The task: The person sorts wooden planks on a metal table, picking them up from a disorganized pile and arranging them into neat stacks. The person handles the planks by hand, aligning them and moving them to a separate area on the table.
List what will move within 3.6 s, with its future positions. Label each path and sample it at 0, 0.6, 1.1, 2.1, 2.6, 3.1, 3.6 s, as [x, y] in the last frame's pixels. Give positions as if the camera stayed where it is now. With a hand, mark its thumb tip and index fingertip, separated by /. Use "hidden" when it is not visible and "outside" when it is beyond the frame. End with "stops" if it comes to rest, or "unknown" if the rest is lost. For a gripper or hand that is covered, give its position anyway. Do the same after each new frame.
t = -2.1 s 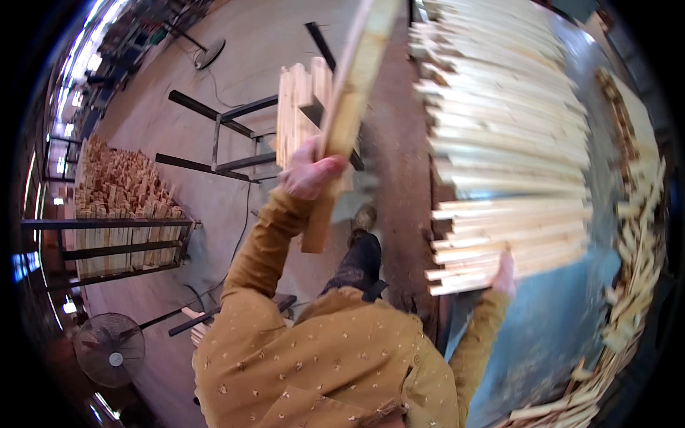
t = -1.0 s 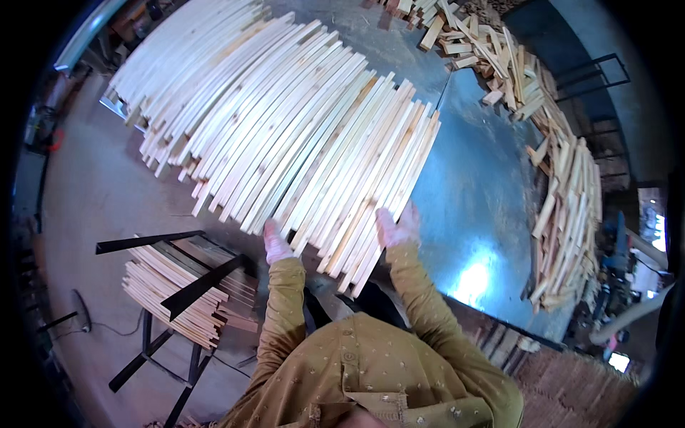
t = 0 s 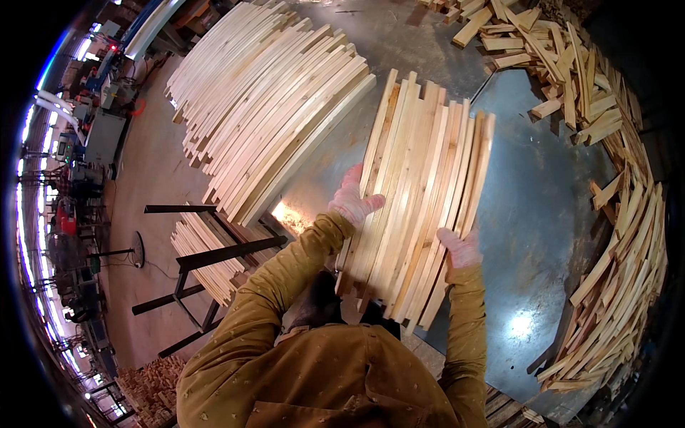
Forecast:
bundle of wooden planks: [415, 198] [272, 94] [208, 73] [209, 68] hidden hidden hidden
curved wooden plank: hidden hidden hidden hidden [599, 323] [602, 317] [581, 281]
left hand: [382, 201]/[355, 166] [231, 79]/[251, 41] [199, 51]/[197, 48] [207, 110]/[204, 86] [438, 343]/[452, 317] [527, 346]/[525, 316] [537, 310]/[528, 287]
right hand: [442, 230]/[454, 216] [287, 122]/[304, 110] [222, 66]/[235, 62] [353, 154]/[381, 144] [581, 300]/[591, 307] [588, 324]/[601, 316] [641, 263]/[653, 251]

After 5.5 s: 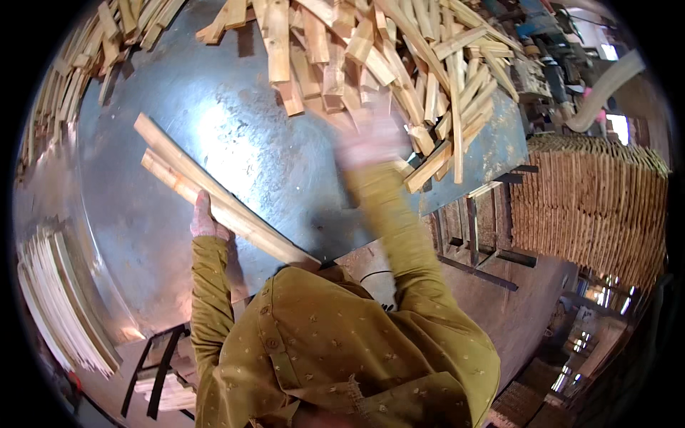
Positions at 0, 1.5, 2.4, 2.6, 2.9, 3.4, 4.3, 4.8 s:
curved wooden plank: [219, 212] [117, 240] [125, 243] [131, 247] [127, 245] [115, 234] [123, 261] hidden
curved wooden plank: [214, 189] [140, 203] [131, 242] [134, 247] [135, 249] [120, 233] [128, 257] hidden
curved wooden plank: hidden [241, 109] [235, 149] [233, 146] [202, 171] [133, 229] [134, 255] hidden
curved wooden plank: hidden [265, 127] [265, 127] [265, 127] [265, 127] [247, 127] [173, 194] hidden
curved wooden plank: hidden hidden [285, 138] [258, 161] [258, 161] [258, 161] [258, 161] [242, 144]
left hand: [207, 191]/[215, 184] [144, 227]/[156, 204] [188, 280]/[150, 279] [176, 275]/[153, 272] [177, 286]/[176, 270] [166, 279]/[159, 273] [221, 253]/[220, 240] [78, 101]/[101, 102]
right hand: [321, 153]/[337, 119] [282, 170]/[299, 141] [316, 170]/[330, 136] [245, 185]/[259, 139] [202, 232]/[219, 200] [247, 187]/[275, 149] [240, 210]/[254, 169] [276, 201]/[275, 179]

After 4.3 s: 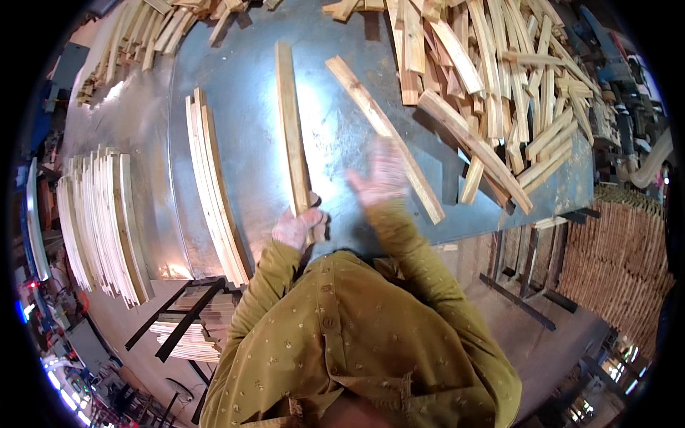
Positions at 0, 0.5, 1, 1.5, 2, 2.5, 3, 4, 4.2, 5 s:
curved wooden plank: [385, 134] [369, 114] [358, 137] [257, 172] [234, 165] [218, 153] hidden hidden hidden hidden
curved wooden plank: [478, 147] [478, 147] [479, 151] [363, 147] [254, 174] [227, 156] [227, 156] hidden hidden hidden
curved wooden plank: hidden hidden hidden hidden hidden [455, 58] [314, 133] [237, 170] [237, 170] hidden
curved wooden plank: hidden hidden hidden hidden hidden hidden hidden hidden [547, 88] [485, 110]
left hand: [319, 211]/[316, 200] [201, 25]/[223, 36] [374, 152]/[371, 151] [262, 173]/[262, 192] [246, 211]/[225, 206] [263, 211]/[223, 195] [322, 166]/[316, 165] [221, 232]/[213, 227] [287, 206]/[272, 184] [495, 142]/[482, 138]
right hand: [349, 175]/[376, 140] [388, 175]/[389, 156] [468, 163]/[489, 139] [370, 190]/[363, 174] [280, 201]/[293, 185] [423, 93]/[468, 82] [451, 22]/[464, 3] [318, 185]/[319, 160] [521, 147]/[547, 146] [526, 129]/[541, 124]

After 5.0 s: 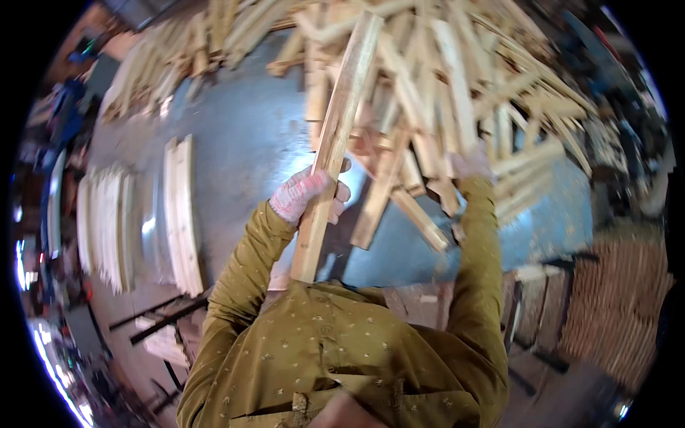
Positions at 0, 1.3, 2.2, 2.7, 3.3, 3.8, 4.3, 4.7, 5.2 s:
curved wooden plank: [336, 141] [197, 213] hidden hidden hidden hidden hidden hidden hidden
curved wooden plank: [460, 96] [255, 188] [171, 228] [174, 242] [168, 228] [181, 124] [178, 123] [173, 142] [207, 158]
curved wooden plank: hidden [287, 163] [187, 223] [187, 223] hidden hidden hidden hidden hidden
curved wooden plank: hidden hidden [246, 121] [202, 194] [205, 224] stops
curved wooden plank: hidden hidden hidden hidden hidden [218, 221] [207, 234] [148, 265] [170, 268]
left hand: [324, 174]/[348, 172] [259, 218]/[258, 210] [182, 271]/[171, 259] [179, 265]/[172, 258] [174, 283]/[174, 276] [211, 288]/[221, 285] [202, 309]/[212, 305] [142, 296]/[141, 285] [162, 256]/[154, 270]
right hand: [461, 154]/[486, 145] [294, 213]/[311, 199] [292, 145]/[293, 114] [206, 212]/[227, 205] [177, 255]/[180, 246] [201, 134]/[193, 123] [197, 135]/[195, 129] [199, 191]/[193, 171] [229, 218]/[232, 193]

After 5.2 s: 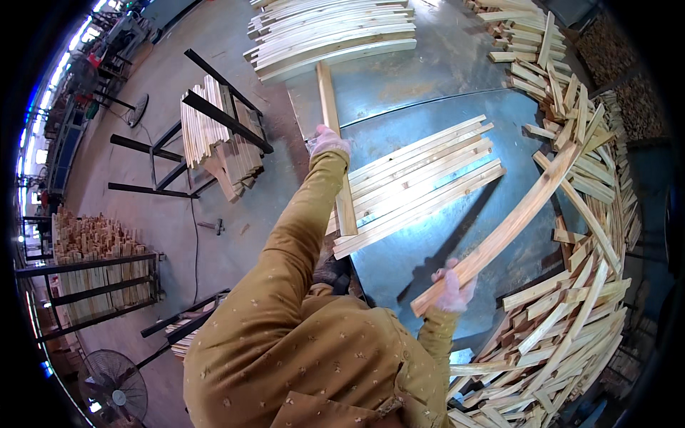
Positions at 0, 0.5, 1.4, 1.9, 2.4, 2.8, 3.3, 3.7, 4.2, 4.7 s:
curved wooden plank: [506, 229] [491, 258] [513, 299] [484, 388] outside outside outside hidden hidden hidden
curved wooden plank: [335, 150] [475, 183] [507, 288] [489, 380] outside outside outside hidden hidden hidden
curved wooden plank: hidden hidden hidden hidden hidden hidden hidden [476, 342] [470, 369] [470, 369]
curved wooden plank: hidden hidden hidden hidden [504, 397] [504, 397] [504, 397] [504, 397] [480, 359] [485, 400]
curved wooden plank: hidden hidden hidden hidden [457, 424] [457, 424] [457, 424] [457, 424] [457, 424] outside
left hand: [350, 139]/[322, 124] [486, 190]/[489, 174] [505, 285]/[506, 280] [487, 380]/[501, 363] [474, 366]/[486, 348] [470, 353]/[481, 336] [452, 361]/[460, 351] [428, 352]/[432, 343] [450, 413]/[447, 400] [457, 416]/[479, 404]
right hand: [450, 271]/[470, 257] [426, 300]/[437, 294] [450, 335]/[463, 322] [417, 386]/[436, 383] outside outside outside [465, 427]/outside [477, 411]/[482, 414] [442, 426]/outside

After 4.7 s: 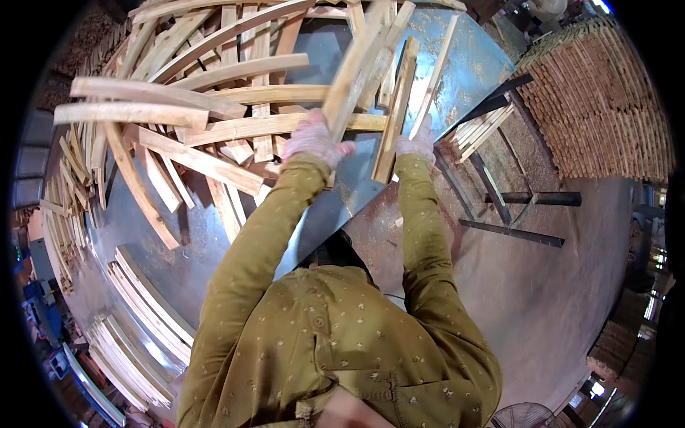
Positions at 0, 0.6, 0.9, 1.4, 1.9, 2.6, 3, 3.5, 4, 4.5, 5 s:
curved wooden plank: [351, 77] [184, 161] [160, 273] [181, 267] [150, 298] hidden hidden hidden hidden hidden hidden
curved wooden plank: [431, 80] [337, 5] [120, 218] [154, 246] [147, 253] [142, 336] [141, 328] [142, 326] [146, 329] [180, 407] outside
curved wooden plank: [397, 107] [335, 27] [118, 219] [150, 247] [146, 277] [131, 274] [135, 261] [68, 249] hidden hidden hidden
left hand: [341, 144]/[313, 118] [219, 264]/[202, 216] [180, 312]/[189, 290] [195, 290]/[202, 284] [185, 306]/[170, 303] [158, 358]/[166, 336] [175, 355]/[171, 355] [182, 357]/[177, 357] [183, 351]/[181, 349] [202, 403]/[203, 401] [271, 421]/[275, 422]
right hand: [396, 135]/[423, 116] [313, 132]/[352, 66] [186, 245]/[161, 211] [193, 277]/[188, 247] [178, 278]/[170, 263] [192, 310]/[187, 290] [191, 257]/[184, 232] [89, 239]/[87, 220] [169, 271]/[164, 250] [162, 286]/[161, 267] [176, 313]/[175, 293]

